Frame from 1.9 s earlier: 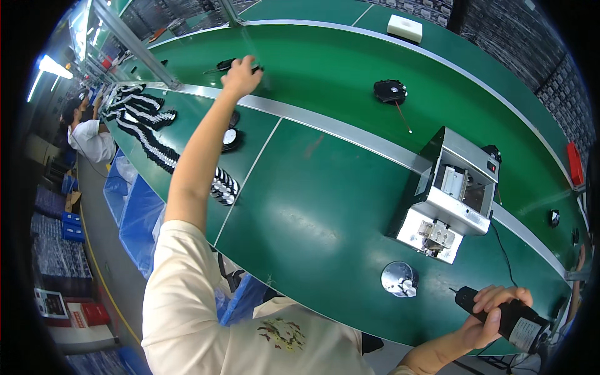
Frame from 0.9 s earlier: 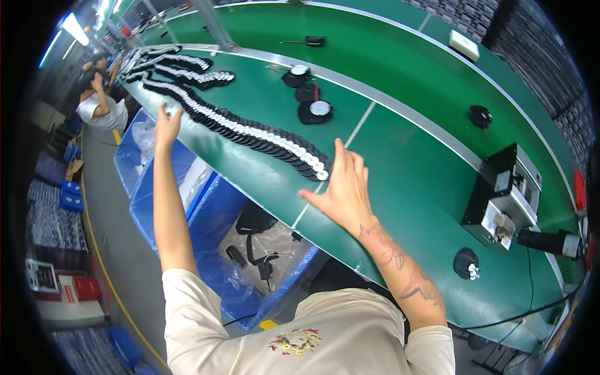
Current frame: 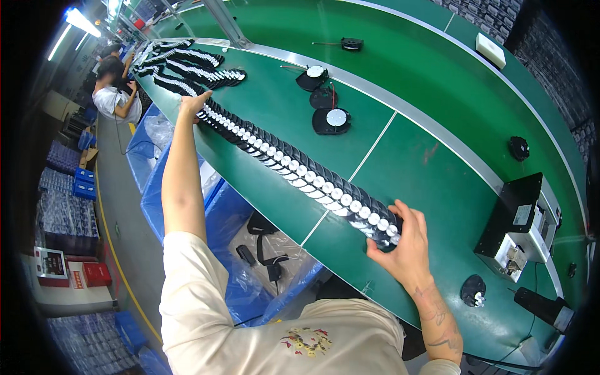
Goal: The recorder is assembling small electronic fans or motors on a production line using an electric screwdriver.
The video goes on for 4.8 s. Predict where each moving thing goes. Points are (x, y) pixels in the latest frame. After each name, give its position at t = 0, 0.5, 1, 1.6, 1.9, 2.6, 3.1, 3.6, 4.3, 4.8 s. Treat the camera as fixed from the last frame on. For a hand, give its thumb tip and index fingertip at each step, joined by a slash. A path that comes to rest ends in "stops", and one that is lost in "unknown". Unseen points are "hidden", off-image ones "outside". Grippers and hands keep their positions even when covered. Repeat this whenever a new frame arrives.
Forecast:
long row of black discs with white gears: (289, 166) (304, 181) (384, 228) (383, 233) (404, 245) (416, 256) (471, 288) (479, 297) (500, 311) (495, 311)
small stack of black discs with white gears: (473, 292) (473, 292) (473, 292) (473, 292) (468, 292) (465, 293) (504, 313) (520, 328) hidden hidden
left hand: (210, 92)/(183, 101) (213, 97)/(183, 95) (202, 85)/(176, 71) (412, 285)/(451, 266) (422, 284)/(459, 265) (431, 292)/(472, 269) (406, 274)/(445, 250) (427, 283)/(461, 265) (451, 294)/(483, 280) (444, 290)/(484, 272)
right hand: (374, 242)/(398, 202) (399, 268)/(423, 236) (430, 341)/(449, 325) (460, 304)/(490, 275) (452, 302)/(478, 270) (447, 304)/(478, 265) (491, 321)/(511, 292) (514, 341)/(531, 318) (518, 353)/(542, 328) unknown

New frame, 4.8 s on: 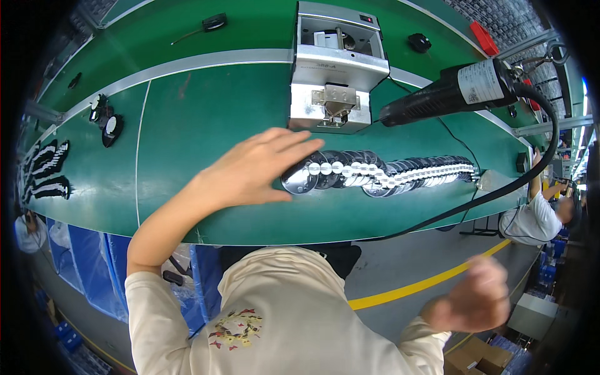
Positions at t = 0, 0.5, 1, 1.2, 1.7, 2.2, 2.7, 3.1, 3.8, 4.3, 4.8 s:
black electric screwdriver: (455, 92) (455, 92) (455, 92) (455, 92) (455, 92) (455, 92) (455, 92) (455, 92) (416, 69) (401, 55) (376, 117)
black motor housing with red wire: (214, 22) (214, 22) (230, 22) (213, 16) (244, 162) (261, 167) (288, 169) (293, 171) (298, 176) (299, 179) (312, 182)
left hand: (283, 191)/(312, 141) (207, 50)/(203, 21) (215, 43)/(240, 23) (198, 48)/(212, 19) (247, 194)/(253, 155) (260, 191)/(270, 178) (284, 193)/(300, 183) (285, 195)/(305, 184) (300, 191)/(299, 187) (294, 193)/(305, 186) (295, 194)/(307, 186)
right hand: (433, 292)/(482, 282) (337, 198)/(354, 188) (433, 151)/(481, 138) (357, 209)/(374, 184) (315, 198)/(305, 143) (318, 200)/(317, 142) (352, 178)/(378, 142) (447, 157)/(472, 138) (447, 52)/outside (396, 42)/(392, 6) (349, 116)/(385, 74)

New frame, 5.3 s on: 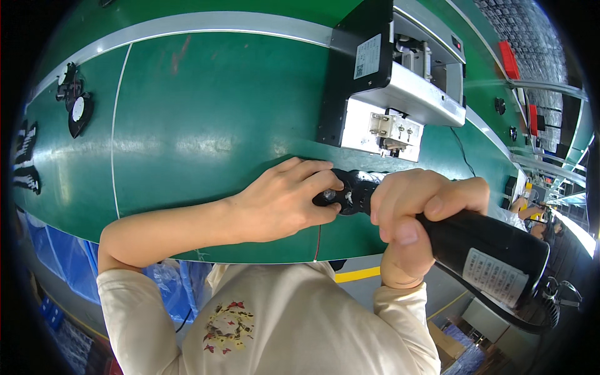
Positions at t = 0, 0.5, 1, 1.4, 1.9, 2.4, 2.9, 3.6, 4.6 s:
black electric screwdriver: (455, 236) (518, 199) (477, 248) (439, 266) (442, 267) (490, 245) (487, 235) (496, 245) (512, 243)
black motor housing with red wire: (328, 191) (329, 192) (330, 193) (330, 191) (332, 191) (268, 20) outside outside hidden
black motor housing with red wire: hidden hidden hidden hidden hidden hidden outside (322, 206) (366, 202)
left hand: (315, 214)/(331, 208) (312, 214)/(332, 209) (319, 213)/(333, 208) (318, 215)/(332, 210) (312, 219)/(333, 208) (244, 47)/(266, 5) outside (257, 205)/(303, 155) (318, 214)/(341, 208)
right hand: (384, 227)/(440, 196) (522, 187)/(556, 153) (463, 246)/(514, 216) (401, 263)/(457, 241) (388, 269)/(451, 237) (526, 238)/(533, 183) (516, 213)/(520, 184) (519, 274)/(536, 198) (502, 263)/(540, 210)

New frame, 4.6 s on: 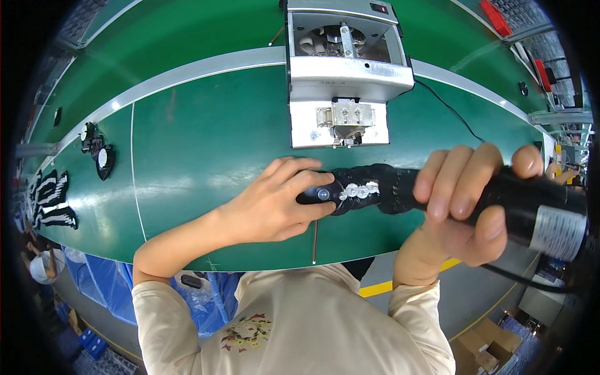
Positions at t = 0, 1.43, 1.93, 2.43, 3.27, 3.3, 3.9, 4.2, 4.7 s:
black electric screwdriver: (492, 202) (461, 112) (427, 206) (403, 224) (442, 175) (435, 193) (395, 263) (412, 251) (477, 236)
black motor housing with red wire: (317, 192) (315, 195) (314, 197) (314, 195) (314, 195) (313, 195) (318, 198) (319, 196) (194, 84)
left hand: (310, 218)/(330, 209) (321, 219)/(333, 214) (322, 221)/(331, 215) (321, 219)/(332, 214) (319, 217)/(330, 211) (318, 217)/(330, 211) (315, 225)/(331, 214) (314, 223)/(330, 211) (185, 119)/(176, 90)
right hand: (490, 235)/(525, 141) (454, 96)/(461, 22) (421, 227)/(461, 162) (340, 231)/(381, 195) (435, 166)/(470, 98) (429, 190)/(472, 125) (344, 262)/(391, 244) (353, 255)/(400, 214) (476, 257)/(531, 190)

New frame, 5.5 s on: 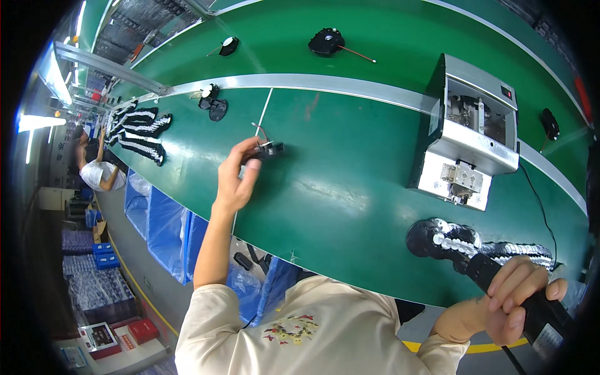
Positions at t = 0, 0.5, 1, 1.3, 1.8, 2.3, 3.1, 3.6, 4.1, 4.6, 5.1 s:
black electric screwdriver: (520, 300) (524, 296) (526, 296) (523, 296) (543, 262) (533, 189) (499, 245) (537, 216) (504, 252) (492, 250) (536, 219)
black motor housing with red wire: (263, 152) (294, 161) (413, 235) (419, 236) (418, 228) stops
left hand: (252, 158)/(254, 138) (292, 173)/(288, 158) (402, 256)/(414, 252) (408, 257)/(423, 252) (403, 247)/(416, 247) stops
right hand: (512, 317)/(552, 285) (507, 309)/(552, 281) (501, 313)/(550, 278) (502, 315)/(549, 281) (540, 286)/(580, 236) (526, 185)/(541, 126) (461, 237)/(501, 216) (544, 215)/(567, 160) (497, 252)/(537, 217) (454, 244)/(493, 226) (538, 219)/(567, 163)

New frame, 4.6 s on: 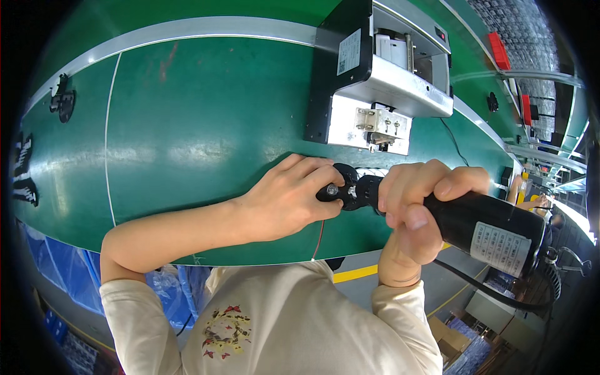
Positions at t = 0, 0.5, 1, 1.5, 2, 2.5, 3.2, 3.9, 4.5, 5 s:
black electric screwdriver: (455, 217) (506, 185) (464, 236) (437, 267) (459, 256) (498, 247) (490, 232) (493, 233) (492, 235) (501, 237)
black motor housing with red wire: (331, 187) (328, 187) (331, 186) (331, 188) (332, 186) (172, 3) outside stops
black motor housing with red wire: outside outside outside outside outside outside outside (301, 155) (336, 182) (337, 188)
left hand: (318, 211)/(330, 207) (318, 210)/(332, 206) (325, 208)/(329, 205) (314, 213)/(333, 207) (313, 211)/(333, 202) (168, 22)/outside outside (245, 171)/(256, 162) (320, 205)/(336, 202) (319, 210)/(329, 207)
right hand: (404, 215)/(448, 187) (508, 184)/(546, 137) (451, 247)/(497, 208) (385, 260)/(432, 242) (435, 269)/(493, 229) (479, 250)/(529, 216) (471, 229)/(505, 203) (469, 234)/(511, 197) (461, 240)/(509, 203) (475, 245)/(525, 206)

